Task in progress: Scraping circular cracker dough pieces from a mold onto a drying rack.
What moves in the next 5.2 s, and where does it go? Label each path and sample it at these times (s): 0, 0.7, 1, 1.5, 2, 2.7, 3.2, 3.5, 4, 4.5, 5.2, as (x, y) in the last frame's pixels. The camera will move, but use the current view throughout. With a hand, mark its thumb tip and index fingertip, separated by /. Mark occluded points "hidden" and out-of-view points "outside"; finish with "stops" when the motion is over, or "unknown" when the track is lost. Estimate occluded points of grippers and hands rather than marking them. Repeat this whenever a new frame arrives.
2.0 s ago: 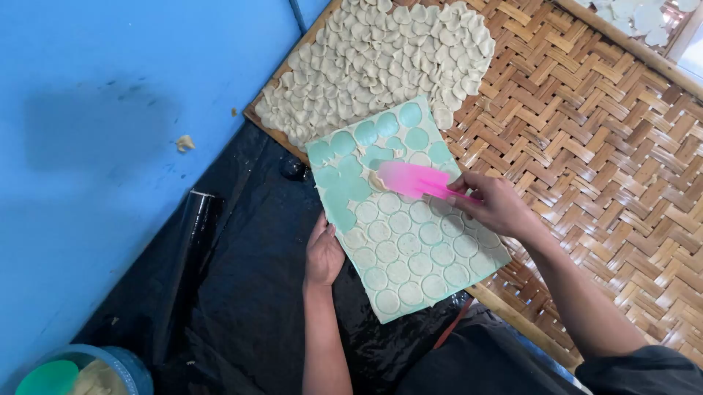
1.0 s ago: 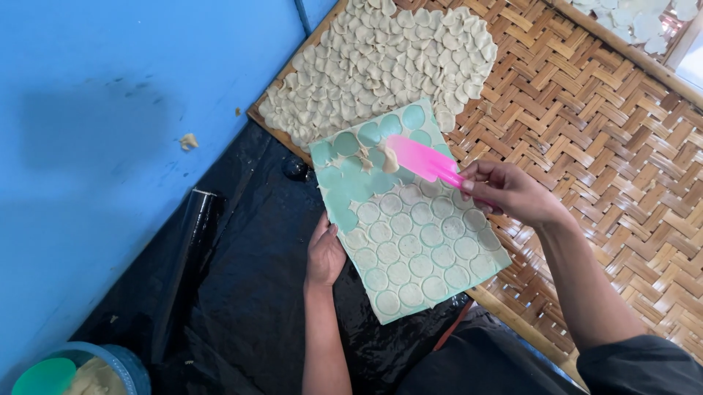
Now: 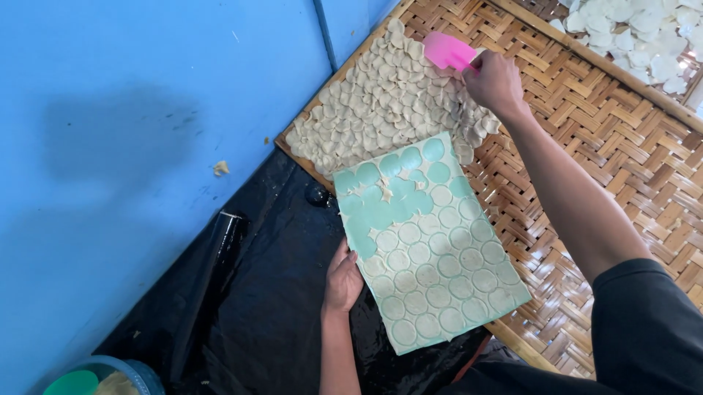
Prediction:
mint green cracker mold sheet: (427, 241) (424, 240) (423, 239) (422, 240) (422, 239) (425, 239) (427, 238) (427, 238) (428, 241) (422, 236) (381, 202)
pink plastic spatula: (454, 54) (466, 171) (499, 205) (494, 204) (487, 205) (468, 186) (449, 37) (430, 17) (434, 20) (452, 35) (487, 186)
round dough piece: (442, 195) (442, 195) (442, 195) (442, 195) (442, 195) (429, 174) (415, 25) (402, 5) (400, 15) stops
left hand: (353, 252)/(361, 227) (353, 250)/(361, 225) (352, 250)/(360, 225) (352, 250)/(360, 225) (353, 251)/(359, 225) (354, 250)/(361, 224) (353, 248)/(360, 223) (353, 245)/(361, 222) (352, 249)/(360, 224) (354, 242)/(361, 222) (329, 227)/(332, 214)
right hand: (468, 73)/(474, 74) (491, 193)/(500, 189) (521, 231)/(528, 225) (512, 226)/(525, 228) (512, 229)/(517, 222) (499, 213)/(497, 213) (464, 59)/(471, 60) (442, 35)/(449, 40) (449, 35)/(452, 40) (474, 55)/(482, 51) (507, 217)/(517, 209)

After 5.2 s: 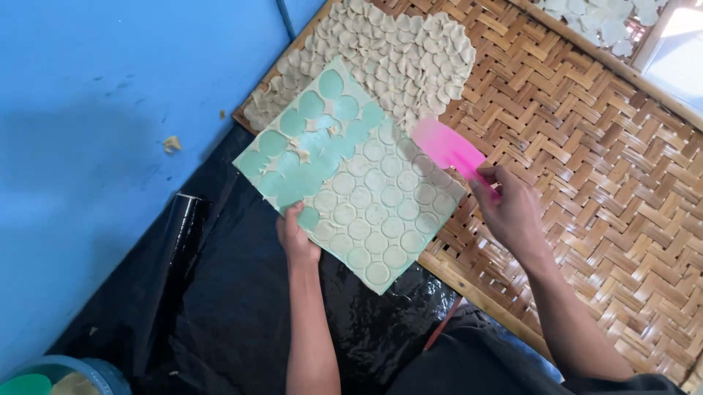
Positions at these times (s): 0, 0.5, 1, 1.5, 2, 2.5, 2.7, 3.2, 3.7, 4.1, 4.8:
mint green cracker mold sheet: (350, 177) (354, 183) (354, 186) (354, 185) (356, 185) (355, 185) (356, 186) stops
pink plastic spatula: (454, 153) (437, 153) (430, 151) (430, 150) (422, 151) (415, 144) (415, 139) (408, 24) (393, 5) outside (463, 161)
round dough piece: (388, 133) (388, 133) (388, 133) (388, 133) (388, 133) (379, 130) (381, 120) (372, 8) outside hidden hidden
left hand: (298, 205)/(301, 191) (296, 210)/(299, 191) (297, 210)/(300, 192) (296, 210)/(299, 193) (298, 209)/(300, 191) (287, 214)/(301, 191) (287, 213)/(301, 192) (259, 217)/(300, 192) (264, 214)/(300, 193) stops
right hand: (474, 181)/(483, 174) (455, 179)/(464, 173) (449, 171)/(459, 173) (448, 171)/(458, 174) (438, 171)/(449, 171) (441, 171)/(440, 176) (441, 167)/(441, 172) (424, 51)/(429, 57) (406, 25)/(411, 33) (424, 24)/(429, 8) (486, 183)/(494, 178)

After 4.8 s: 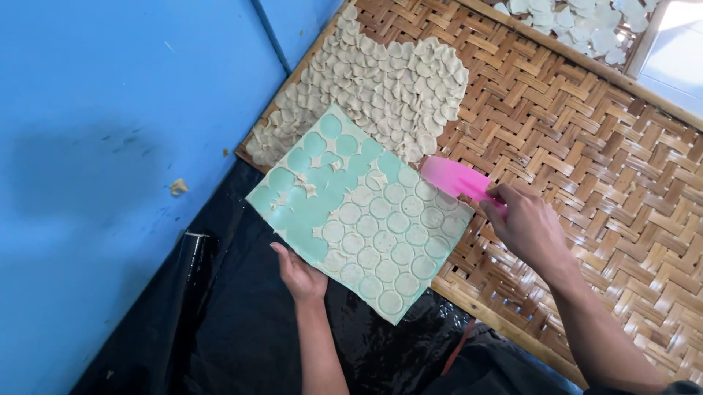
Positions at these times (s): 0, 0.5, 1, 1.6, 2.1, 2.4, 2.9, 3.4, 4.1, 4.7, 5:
pink plastic spatula: (460, 181) (454, 184) (447, 185) (432, 158) (411, 90) (380, 138) (376, 140) (385, 136) (454, 37) (467, 22) (467, 24)
round dough piece: (409, 177) (409, 177) (405, 177) (393, 157) (392, 165) (392, 165) (392, 165) (420, 127) (460, 72) (461, 65) (460, 65)
right hand: (484, 203)/(492, 196) (477, 202)/(486, 199) (474, 205)/(479, 202) (462, 184)/(459, 186) (423, 119)/(435, 117) (402, 162)/(406, 154) (398, 169)/(400, 162) (399, 174)/(410, 164) (459, 81)/(462, 79) (461, 66)/(473, 57) (463, 64)/(472, 63)

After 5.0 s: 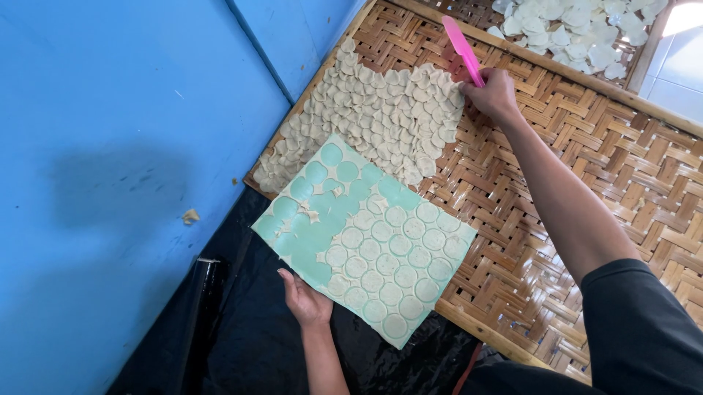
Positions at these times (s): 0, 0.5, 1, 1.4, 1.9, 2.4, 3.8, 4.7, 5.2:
mint green cracker mold sheet: (365, 240) (366, 240) (365, 241) (361, 240) (358, 241) (358, 241) (379, 252) (356, 220) (358, 221)
pink plastic spatula: (464, 49) (466, 47) (484, 35) (422, 201) (480, 226) (471, 228) (434, 214) (382, 63) (385, 66)
round dough piece: (427, 212) (427, 212) (427, 212) (427, 212) (427, 212) (427, 212) (395, 202) (349, 58) (352, 64)
left hand: (279, 270)/(303, 245) (280, 271)/(304, 244) (281, 272)/(303, 247) (277, 274)/(299, 247) (274, 278)/(296, 249) (274, 279)/(294, 249) (316, 265)/(323, 250) (326, 268)/(320, 251) (328, 269)/(321, 250)
right hand: (461, 88)/(471, 85) (463, 88)/(470, 87) (471, 71)/(481, 80) (450, 219)/(456, 213) (503, 251)/(509, 245) (494, 253)/(500, 249) (462, 245)/(459, 234) (396, 81)/(401, 73) (401, 80)/(407, 82)

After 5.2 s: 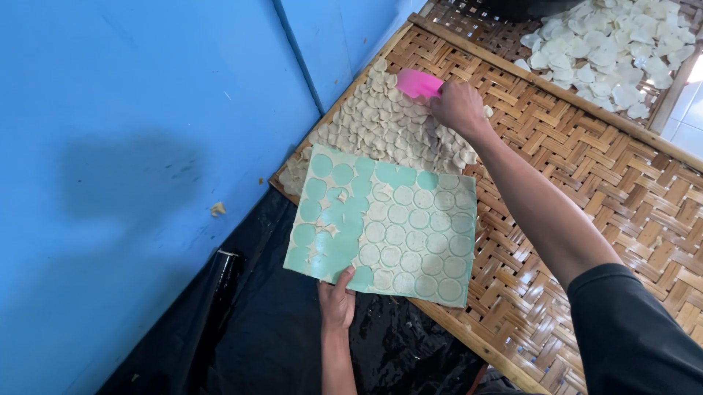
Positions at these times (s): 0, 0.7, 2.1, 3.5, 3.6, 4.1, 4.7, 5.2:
pink plastic spatula: (422, 86) (418, 148) (433, 201) (439, 92) (438, 130) (468, 201) (454, 184) (470, 204)
round dough piece: (403, 195) (403, 195) (394, 191) (398, 85) (398, 85) hidden hidden hidden
right hand: (436, 100)/(441, 102) (442, 170)/(444, 158) (462, 225)/(458, 213) (456, 117)/(461, 106) (461, 152)/(465, 153) (487, 224)/(492, 217) (476, 208)/(477, 198) (489, 225)/(496, 223)

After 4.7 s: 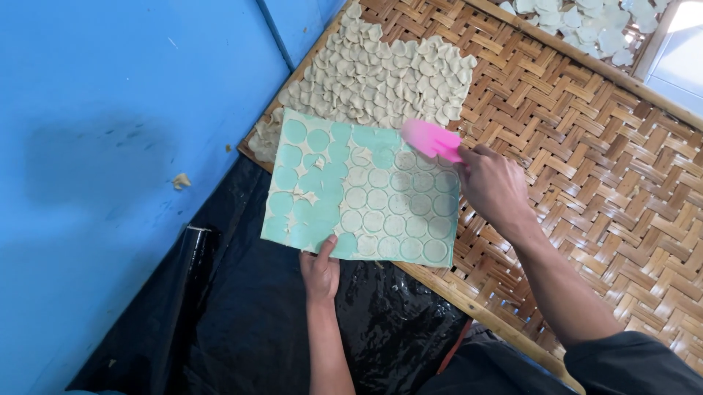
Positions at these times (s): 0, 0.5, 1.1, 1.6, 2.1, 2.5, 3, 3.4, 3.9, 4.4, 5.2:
pink plastic spatula: (435, 142) (451, 162) (446, 160) (429, 160) (416, 50) (415, 44) (430, 80) (478, 150) (476, 143) (470, 144) (467, 143)
round dough piece: (405, 160) (405, 160) (405, 160) (388, 154) (381, 39) (382, 38) hidden hidden hidden hidden hidden
right hand: (457, 165)/(458, 155) (471, 182)/(478, 180) (468, 183)/(473, 177) (461, 179)/(457, 171) (432, 74)/(436, 68) (431, 63)/(430, 59) (454, 103)/(457, 109) (497, 174)/(504, 169) (492, 164)/(505, 163) (494, 167)/(495, 163) (488, 165)/(489, 161)

